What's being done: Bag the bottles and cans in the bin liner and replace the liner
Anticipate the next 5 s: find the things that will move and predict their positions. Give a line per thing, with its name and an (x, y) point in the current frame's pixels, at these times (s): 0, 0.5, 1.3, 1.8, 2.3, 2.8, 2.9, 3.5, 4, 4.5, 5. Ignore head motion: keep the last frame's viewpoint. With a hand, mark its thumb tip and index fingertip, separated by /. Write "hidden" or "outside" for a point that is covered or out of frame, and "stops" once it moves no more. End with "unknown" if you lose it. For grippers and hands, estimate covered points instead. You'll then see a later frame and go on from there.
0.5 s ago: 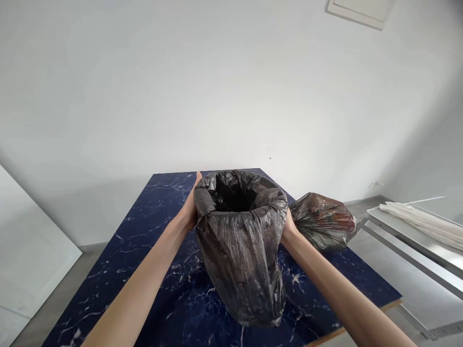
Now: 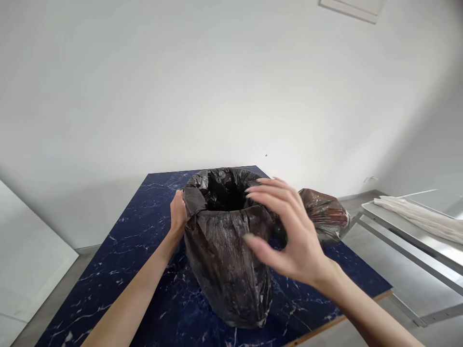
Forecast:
small mauve waste bin: hidden (229, 207) (270, 178) stops
new black bin liner: hidden (224, 195) (271, 168) stops
right hand: (245, 236)/(247, 199) (221, 206)/(228, 194) (231, 185)/(232, 167) (208, 205)/(215, 198) stops

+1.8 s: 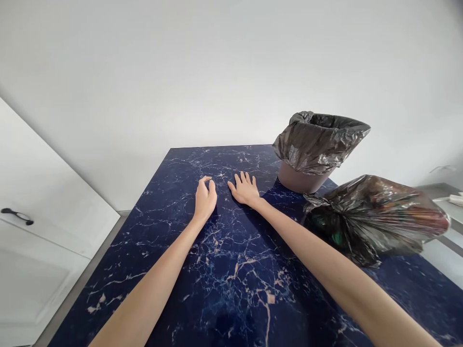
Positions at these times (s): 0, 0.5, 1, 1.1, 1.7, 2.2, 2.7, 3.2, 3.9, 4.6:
left hand: (210, 181)/(211, 178) (219, 181)/(213, 175) (220, 178)/(210, 172) (220, 178)/(210, 172) (220, 178)/(211, 172) (220, 180)/(211, 173) (220, 183)/(210, 176) (219, 188)/(209, 179) (220, 192)/(208, 183) (222, 206)/(215, 193)

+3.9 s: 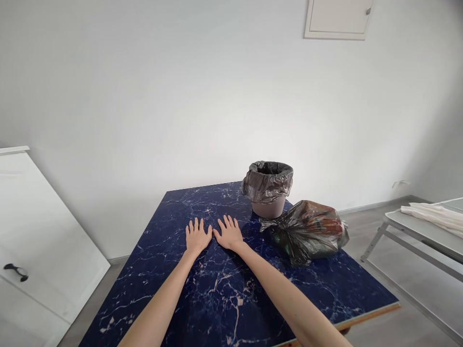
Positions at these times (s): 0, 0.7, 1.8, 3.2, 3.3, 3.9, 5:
used black rubbish bag: (306, 231) (306, 231) (272, 235) (230, 230) (228, 231) (220, 235) (225, 248)
left hand: (210, 226)/(201, 220) (212, 238)/(206, 228) (217, 245)/(219, 237) (203, 237)/(203, 234) (197, 236)/(201, 235) (180, 233)/(185, 236) (206, 264)/(197, 248)
right hand: (214, 229)/(219, 220) (222, 252)/(221, 239) (250, 258)/(246, 252) (232, 237)/(229, 232) (236, 234)/(232, 228) (244, 231)/(240, 228) (243, 235)/(235, 234)

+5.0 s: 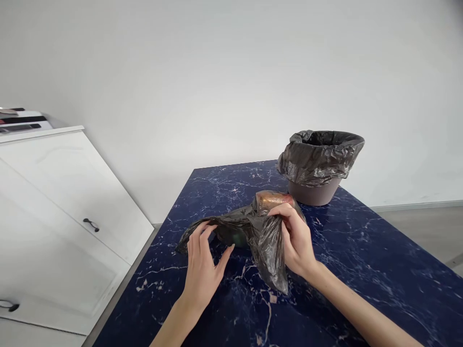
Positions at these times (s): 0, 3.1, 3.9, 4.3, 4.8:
used black rubbish bag: (253, 231) (248, 256) (258, 253) stops
orange Fanta can: hidden (225, 277) (159, 228) (170, 215) (172, 216)
left hand: (229, 245)/(219, 227) (223, 293)/(209, 258) (159, 219)/(146, 221) (175, 205)/(164, 208) (165, 205)/(145, 200)
right hand: (279, 220)/(269, 217) (296, 209)/(296, 200) (304, 207)/(317, 211) (303, 207)/(313, 209) (301, 207)/(310, 209)

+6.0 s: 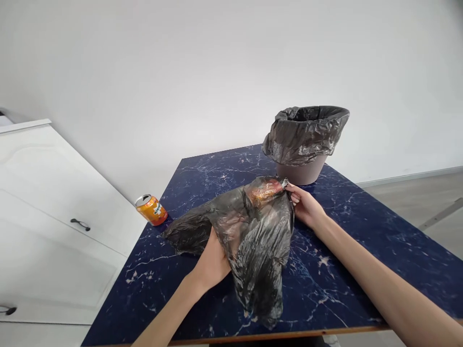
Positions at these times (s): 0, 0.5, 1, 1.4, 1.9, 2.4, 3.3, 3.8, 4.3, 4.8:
used black rubbish bag: (246, 236) (244, 225) (243, 225) (243, 226) (242, 226) (245, 229) (247, 224) (248, 222) (246, 226) (246, 228)
orange Fanta can: (265, 191) (266, 190) (266, 190) (238, 199) (137, 229) (130, 231) (133, 228) stops
clear bottle with teal cap: hidden hidden hidden hidden (249, 224) (249, 224) (249, 224) (248, 221) (123, 252) (111, 248)
right hand: (283, 187)/(291, 187) (284, 187)/(286, 184) (283, 188)/(289, 185) (290, 185)/(298, 183) (289, 187)/(301, 189) (288, 189)/(301, 191) (288, 188)/(300, 191) (288, 187)/(297, 187) (287, 188)/(297, 188) (287, 188)/(300, 191)

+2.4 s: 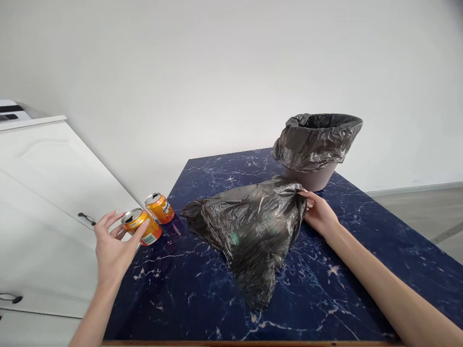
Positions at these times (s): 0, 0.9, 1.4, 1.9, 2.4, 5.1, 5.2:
clear bottle with teal cap: (257, 228) (257, 228) (256, 224) (138, 247) (125, 242) (118, 239) (118, 239)
left hand: (150, 223)/(115, 211) (231, 242)/(239, 218) (234, 239)/(229, 214) (108, 228)/(92, 220) (114, 218)/(98, 216) (170, 179)/(161, 180) (169, 179)/(158, 180)

